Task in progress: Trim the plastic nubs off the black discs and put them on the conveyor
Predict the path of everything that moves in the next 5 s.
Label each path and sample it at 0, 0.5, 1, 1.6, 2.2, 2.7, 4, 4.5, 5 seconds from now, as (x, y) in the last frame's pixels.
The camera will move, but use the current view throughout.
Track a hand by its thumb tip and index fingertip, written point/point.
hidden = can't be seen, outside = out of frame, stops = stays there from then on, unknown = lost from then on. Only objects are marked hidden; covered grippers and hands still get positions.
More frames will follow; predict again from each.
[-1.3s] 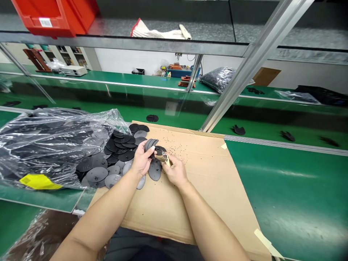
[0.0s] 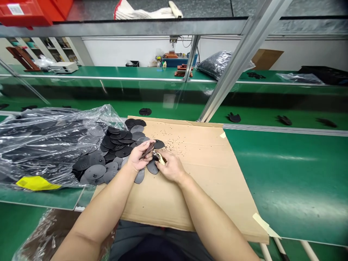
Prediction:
small cutting pliers: (159, 157) (158, 158) (159, 159) (154, 163) (175, 150) (176, 149) (172, 150) stops
stack of black discs: (148, 149) (149, 150) (151, 152) (148, 138) (155, 144) (155, 144) (157, 147) stops
left hand: (152, 144)/(154, 142) (153, 145)/(155, 143) (154, 145)/(156, 144) (146, 138)/(143, 136) (158, 147)/(157, 141) (158, 147)/(154, 141) (162, 151)/(160, 145) stops
right hand: (158, 162)/(154, 152) (159, 163)/(153, 153) (164, 165)/(156, 158) (158, 166)/(151, 159) (167, 151)/(167, 147) (168, 147)/(168, 146) (163, 151)/(165, 149) stops

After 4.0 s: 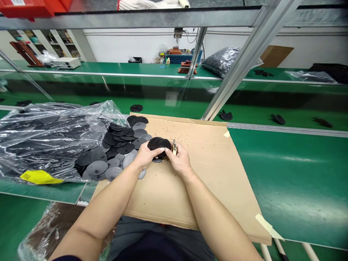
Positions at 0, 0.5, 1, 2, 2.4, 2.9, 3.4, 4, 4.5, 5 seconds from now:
small cutting pliers: (175, 148) (173, 148) (174, 148) (174, 151) (174, 150) (173, 155) (172, 156) (173, 154) (182, 147) (181, 148)
stack of black discs: (159, 144) (159, 144) (159, 145) (160, 145) (160, 145) (160, 146) (162, 148) (161, 146) (158, 108) (167, 113)
left hand: (164, 149)/(162, 143) (163, 148)/(161, 142) (163, 148)/(162, 142) (163, 150)/(163, 143) (163, 147)/(160, 140) (160, 144)/(163, 141) (162, 145)/(164, 143) (161, 146)/(161, 139) (160, 112)/(161, 106) (168, 132)/(168, 129)
right hand: (165, 149)/(167, 147) (165, 149)/(166, 146) (165, 148)/(166, 148) (165, 148)/(167, 149) (165, 147)/(166, 148) (165, 152)/(163, 148) (165, 152)/(162, 150) (165, 152)/(164, 148) (174, 144)/(174, 142) (173, 145)/(173, 143)

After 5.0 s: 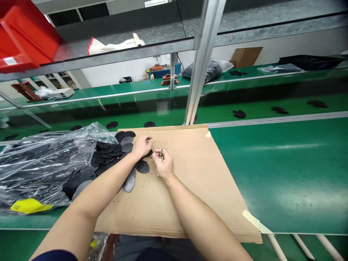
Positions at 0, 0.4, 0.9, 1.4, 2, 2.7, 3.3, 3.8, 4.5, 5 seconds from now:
small cutting pliers: (162, 155) (161, 156) (160, 156) (159, 156) (159, 157) (149, 156) stops
stack of black discs: (150, 125) (150, 125) (147, 124) (152, 123) (136, 125) stops
left hand: (151, 142)/(152, 139) (153, 154)/(154, 152) (148, 128)/(149, 127) (154, 116)/(150, 121) (154, 158)/(153, 150) (150, 156)/(151, 152) (152, 156)/(152, 154) stops
right hand: (153, 154)/(154, 151) (154, 155)/(154, 154) (153, 154)/(153, 152) (153, 156)/(153, 152) (152, 156)/(152, 154) (146, 160)/(146, 158) (146, 161)/(146, 160) stops

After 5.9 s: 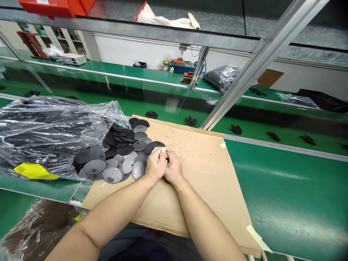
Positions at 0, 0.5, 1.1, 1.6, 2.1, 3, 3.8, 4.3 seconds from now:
small cutting pliers: (166, 157) (169, 157) (182, 154) (180, 153) (180, 153) (180, 154) (176, 154) (176, 155)
left hand: (163, 149)/(168, 149) (158, 148)/(164, 145) (178, 160)/(179, 154) (177, 160)/(177, 154) (176, 159)/(176, 154) (177, 159)/(176, 155) (166, 151)/(172, 152) (173, 155)/(171, 154)
right hand: (162, 157)/(162, 158) (163, 156)/(163, 153) (174, 149)/(175, 150) (173, 149)/(174, 149) (172, 149)/(173, 150) (172, 150)/(173, 149) (169, 153)/(170, 150) (167, 153)/(169, 151)

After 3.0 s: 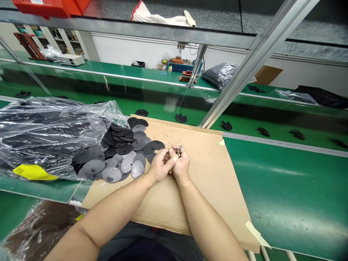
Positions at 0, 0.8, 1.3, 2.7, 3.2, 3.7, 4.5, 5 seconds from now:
small cutting pliers: (178, 152) (175, 152) (174, 153) (175, 154) (180, 132) (168, 115) (182, 152) (186, 157)
stack of black discs: (181, 118) (181, 118) (181, 118) (181, 118) (181, 118) (157, 112) (153, 143) (185, 151)
left hand: (175, 157)/(175, 153) (165, 150)/(170, 151) (171, 153)/(170, 153) (165, 150)/(166, 152) (166, 149)/(167, 153) (168, 152)/(169, 156) (167, 146)/(171, 147) (167, 148)/(164, 146)
right hand: (170, 148)/(172, 148) (168, 151)/(168, 149) (166, 152)/(167, 150) (167, 152)/(168, 148) (173, 132)/(175, 131) (167, 118)/(171, 117) (174, 150)/(175, 149) (178, 151)/(182, 150)

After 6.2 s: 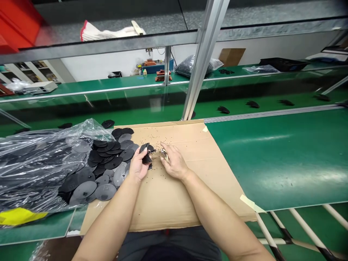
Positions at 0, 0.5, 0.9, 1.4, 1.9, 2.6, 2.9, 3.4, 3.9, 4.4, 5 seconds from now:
small cutting pliers: (163, 152) (161, 155) (162, 155) (163, 156) (159, 161) (158, 163) (158, 163) (158, 163) (159, 163) (150, 161) (167, 151)
stack of black discs: (146, 152) (146, 154) (147, 153) (147, 150) (147, 156) (148, 157) (148, 157) (149, 158) (150, 158) (135, 145) (144, 146)
left hand: (148, 148)/(144, 146) (149, 149)/(145, 147) (149, 149)/(144, 147) (147, 147)/(144, 146) (149, 147)/(150, 149) (151, 149)/(151, 150) (151, 148)/(152, 150) (152, 149)/(152, 150) (151, 148)/(150, 150) (135, 143)/(131, 142) (146, 146)/(143, 144)
right hand: (162, 158)/(160, 144) (162, 158)/(158, 152) (164, 158)/(159, 155) (161, 160)/(158, 154) (159, 165)/(154, 158) (159, 166)/(155, 164) (158, 167)/(155, 165) (162, 166)/(156, 164) (163, 166)/(157, 163) (152, 164)/(146, 160) (157, 153)/(158, 151)

